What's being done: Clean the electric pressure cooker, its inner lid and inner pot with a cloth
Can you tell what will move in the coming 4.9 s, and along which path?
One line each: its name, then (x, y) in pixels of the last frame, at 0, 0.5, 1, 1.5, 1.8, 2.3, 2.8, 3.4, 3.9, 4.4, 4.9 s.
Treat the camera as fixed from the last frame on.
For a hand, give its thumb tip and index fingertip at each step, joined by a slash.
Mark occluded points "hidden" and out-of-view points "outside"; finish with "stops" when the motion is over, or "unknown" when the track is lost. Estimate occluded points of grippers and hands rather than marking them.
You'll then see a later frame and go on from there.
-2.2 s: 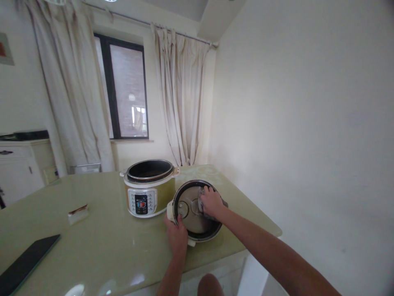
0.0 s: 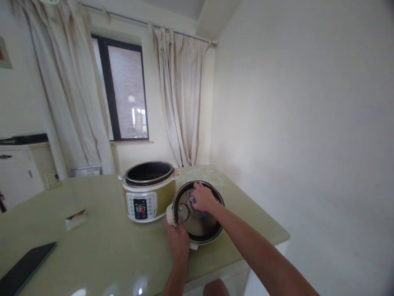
gray cleaning cloth: (196, 206) (194, 224) (188, 213) (200, 227) (196, 194) (207, 199) (206, 237) (205, 241) (208, 189) (204, 202) (197, 219)
right hand: (192, 205)/(193, 199) (197, 228)/(195, 221) (186, 208)/(187, 202) (199, 226)/(199, 219) (194, 206)/(192, 203) (207, 198)/(206, 193) (196, 234)/(191, 225) (198, 240)/(193, 231) (198, 203)/(199, 203) (205, 203)/(203, 197) (202, 225)/(198, 218)

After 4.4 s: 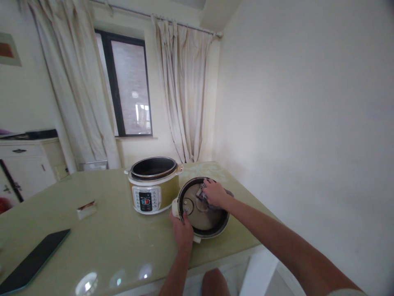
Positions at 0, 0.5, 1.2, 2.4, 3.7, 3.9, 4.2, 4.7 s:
gray cleaning cloth: (206, 197) (199, 212) (192, 210) (205, 215) (193, 207) (195, 215) (206, 202) (192, 215)
right hand: (207, 197)/(205, 192) (204, 219)/(200, 212) (191, 210)/(190, 203) (204, 214)/(202, 208) (192, 209)/(191, 204) (198, 219)/(196, 213) (202, 200)/(202, 194) (194, 222)/(192, 215)

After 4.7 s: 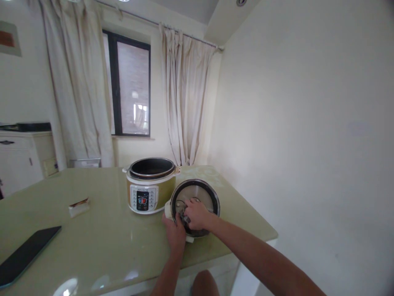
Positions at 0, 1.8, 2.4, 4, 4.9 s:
gray cleaning cloth: (187, 217) (187, 220) (206, 188) (202, 220) (199, 208)
left hand: (175, 213)/(167, 209) (172, 214)/(170, 211) (177, 214)/(171, 211) (186, 216)/(177, 205) (199, 204)/(197, 197)
right hand: (189, 224)/(188, 218) (183, 220)/(181, 214) (195, 198)/(195, 202) (214, 209)/(211, 204) (213, 211)/(211, 204)

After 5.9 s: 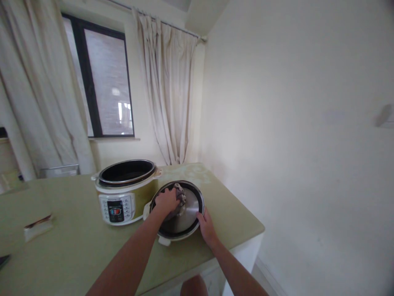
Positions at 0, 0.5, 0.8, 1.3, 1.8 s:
gray cleaning cloth: (177, 201) (188, 219) (191, 204) (180, 186) (171, 198)
left hand: (179, 199)/(175, 192) (190, 229)/(190, 211) (194, 208)/(190, 197) (179, 192)/(181, 182) (173, 202)/(167, 197)

